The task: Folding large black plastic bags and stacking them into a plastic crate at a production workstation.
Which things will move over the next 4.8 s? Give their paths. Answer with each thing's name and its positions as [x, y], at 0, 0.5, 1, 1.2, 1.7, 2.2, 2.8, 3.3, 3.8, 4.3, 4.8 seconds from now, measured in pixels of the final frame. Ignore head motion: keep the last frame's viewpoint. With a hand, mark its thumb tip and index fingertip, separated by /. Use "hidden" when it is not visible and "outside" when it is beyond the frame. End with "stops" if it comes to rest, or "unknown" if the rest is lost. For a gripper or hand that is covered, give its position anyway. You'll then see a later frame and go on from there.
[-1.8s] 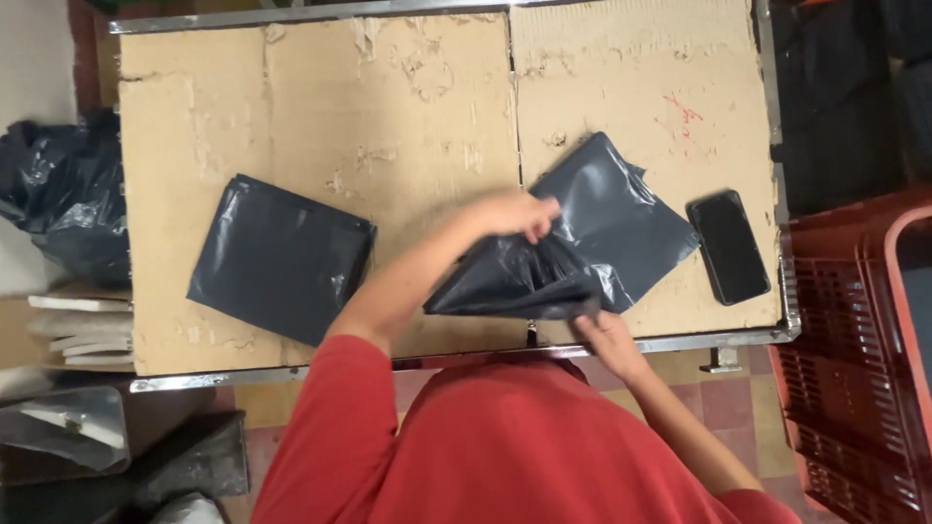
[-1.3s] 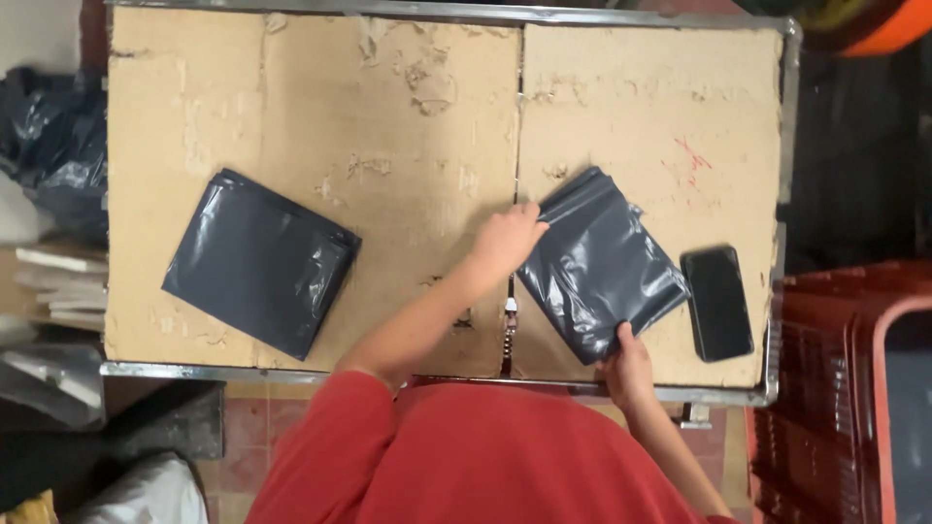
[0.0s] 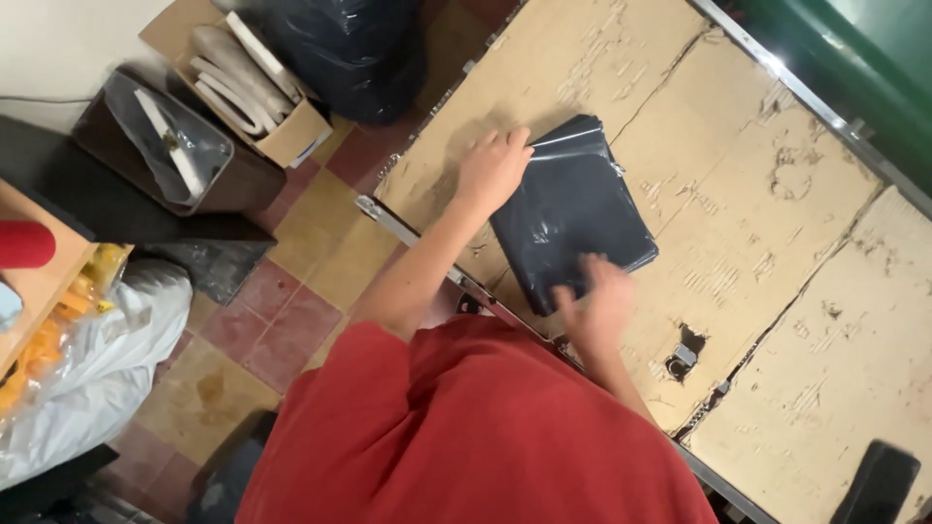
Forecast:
black plastic bag: [561, 143] [608, 250] [778, 303] hidden hidden hidden hidden hidden hidden hidden hidden
black plastic bag: [571, 218] [561, 210] [741, 370] [860, 467] outside outside outside hidden hidden hidden hidden
left hand: [533, 153]/[520, 143] [561, 169]/[548, 140] [784, 329]/[845, 248] [845, 431]/[848, 366] outside outside [797, 519]/[782, 503] [638, 353]/[635, 348] [621, 225]/[616, 230] [699, 112]/[695, 115] [752, 2]/[738, 19]
right hand: [559, 274]/[593, 244] [512, 290]/[526, 243] [756, 370]/[771, 365] [892, 517]/[905, 512] outside outside outside [742, 341]/[789, 337] [746, 333]/[770, 333] [859, 271]/[856, 270] outside/[913, 191]

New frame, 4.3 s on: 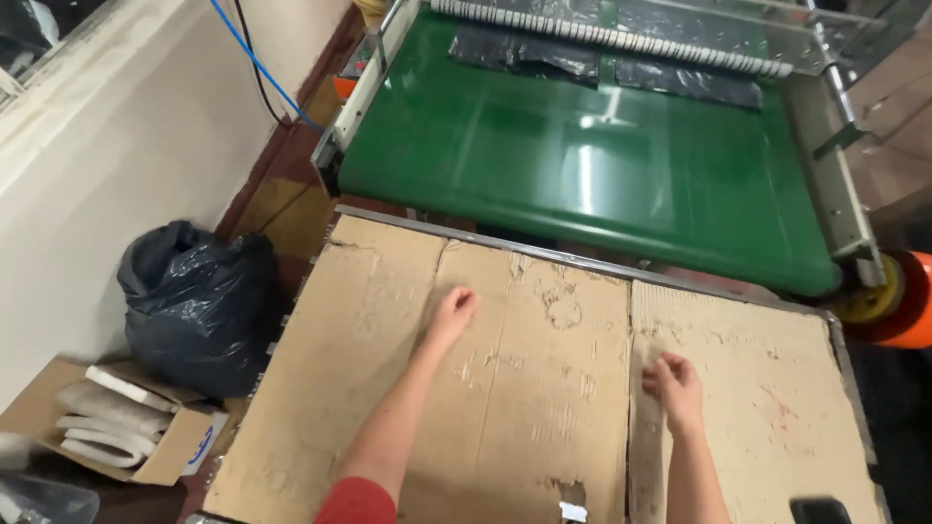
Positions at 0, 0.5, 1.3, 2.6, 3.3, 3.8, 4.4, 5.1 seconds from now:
black plastic bag: [524, 52] [524, 52] [352, 486] [431, 419] [446, 398] [446, 396] [436, 457] [439, 471]
left hand: [477, 295]/[478, 297] [464, 220]/[471, 227] outside/[396, 515] [316, 488]/[303, 486] [485, 422]/[478, 383] [479, 362]/[482, 349] [320, 361]/[328, 352] outside
right hand: [658, 359]/[661, 355] [689, 269]/[666, 273] [567, 519]/[606, 494] [542, 393]/[556, 392] [553, 324]/[574, 305] [519, 298]/[519, 277] [526, 521]/[510, 506] outside/[435, 518]

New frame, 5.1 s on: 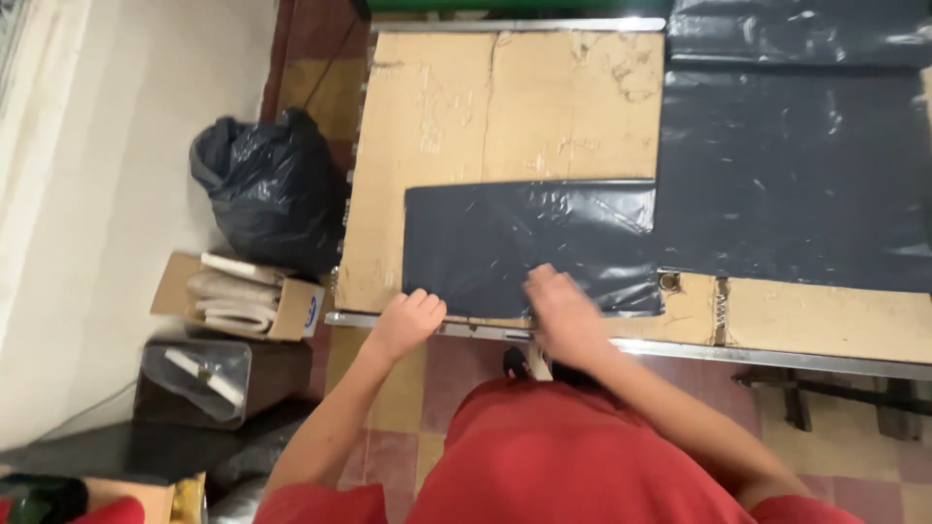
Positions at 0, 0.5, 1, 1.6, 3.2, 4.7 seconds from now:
black plastic bag: [530, 247] [548, 272] [489, 247] [469, 242] stops
black plastic bag: [798, 131] [798, 131] [798, 131] [781, 106] [809, 208] [737, 206]
left hand: [442, 313]/[439, 311] [495, 240]/[501, 269] [444, 221]/[430, 212] [731, 283]/[713, 225] [690, 186]/[686, 194] [707, 130]/[709, 134]
right hand: [543, 328]/[533, 288] [568, 336]/[563, 331] [729, 261]/[731, 256] [880, 175]/[928, 144] outside [899, 124]/[909, 107]

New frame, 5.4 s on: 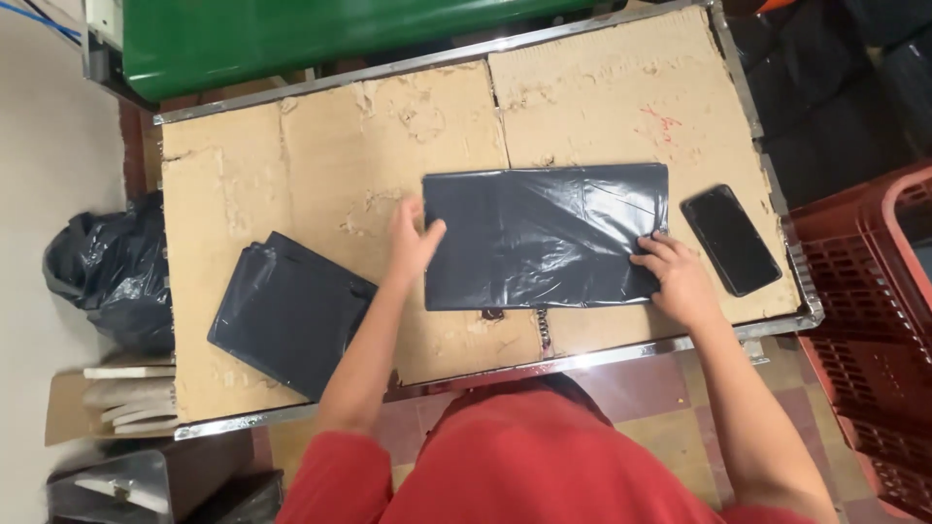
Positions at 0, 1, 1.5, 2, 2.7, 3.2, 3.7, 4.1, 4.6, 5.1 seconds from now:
black plastic bag: [546, 237] [594, 257] [601, 250] [575, 255] [411, 275] [298, 305] [293, 316] [291, 332] [467, 330] outside
left hand: [442, 228]/[424, 208] [528, 213]/[524, 234] [550, 219]/[528, 221] [359, 255]/[352, 252] [251, 276]/[247, 274] [216, 311]/[209, 306] [276, 301]/[233, 277] [287, 276]/[276, 261] [449, 303]/[388, 234] [664, 383]/[667, 396]
right hand: [653, 290]/[634, 262] [622, 307]/[613, 319] [645, 290]/[648, 305] [612, 239]/[619, 233] [437, 259]/[447, 258] [316, 276]/[324, 268] [324, 399]/[284, 380] [312, 354]/[306, 308] [519, 315]/[522, 319] outside

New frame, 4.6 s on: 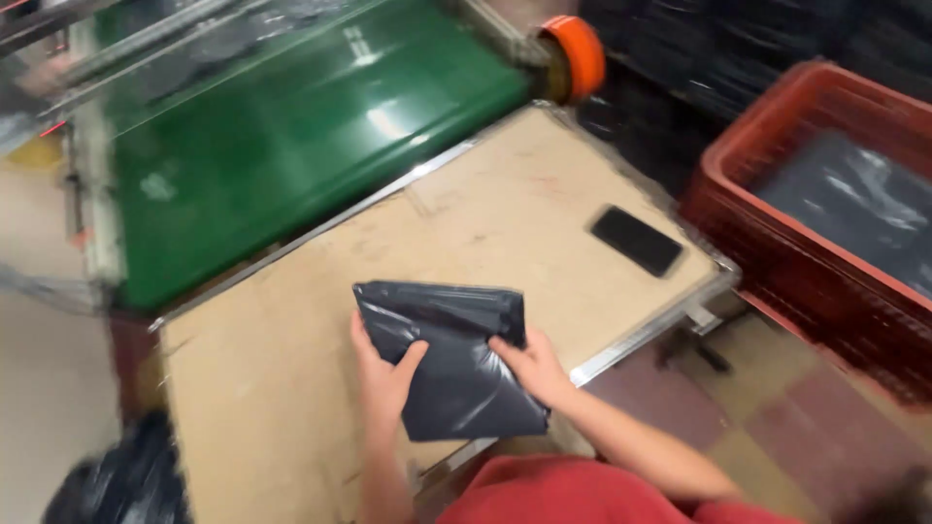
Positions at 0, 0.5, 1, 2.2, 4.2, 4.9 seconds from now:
black plastic bag: [451, 360] [891, 170] [821, 200] hidden hidden hidden
left hand: [429, 343]/[364, 307] [628, 343]/[637, 354] [605, 362]/[610, 364] [410, 415]/[410, 412] [289, 306]/[301, 309] [229, 257]/[266, 245]
right hand: [486, 328]/[490, 332] [929, 190]/outside [856, 209]/[860, 217] [487, 299]/[503, 261] [407, 55]/[379, 24] [432, 137]/[424, 156]

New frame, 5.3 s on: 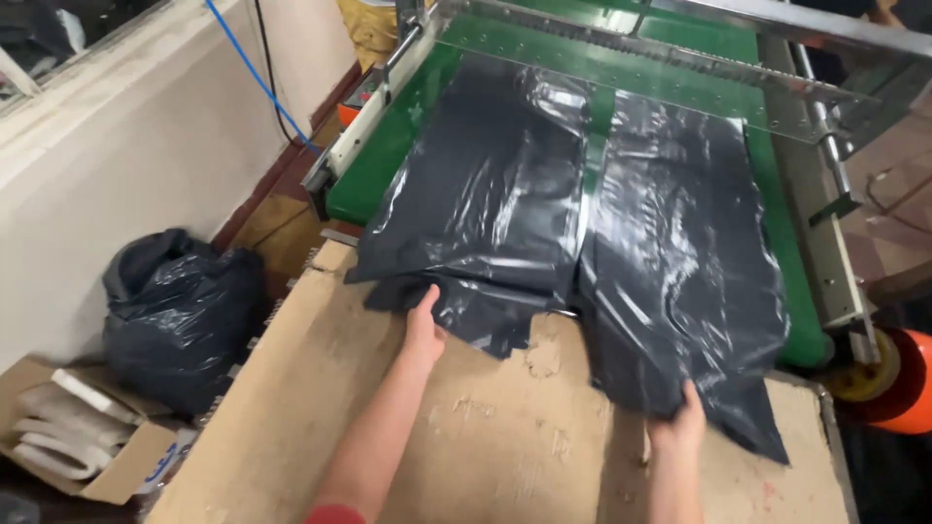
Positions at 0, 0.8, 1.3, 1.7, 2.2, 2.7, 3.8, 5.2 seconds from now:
black plastic bag: [478, 204] [358, 476] [341, 520] outside outside outside [454, 407] [411, 382]
black plastic bag: [684, 262] [684, 380] stops
left hand: [435, 281]/[437, 295] [398, 520]/[387, 486] outside outside outside outside [363, 348]/[353, 344] [488, 422]/[486, 388]
right hand: [683, 373]/[678, 369] [513, 518]/[534, 490] [515, 492]/[514, 506] [490, 489]/[501, 497] outside outside [543, 371]/[565, 363] [525, 309]/[549, 290]

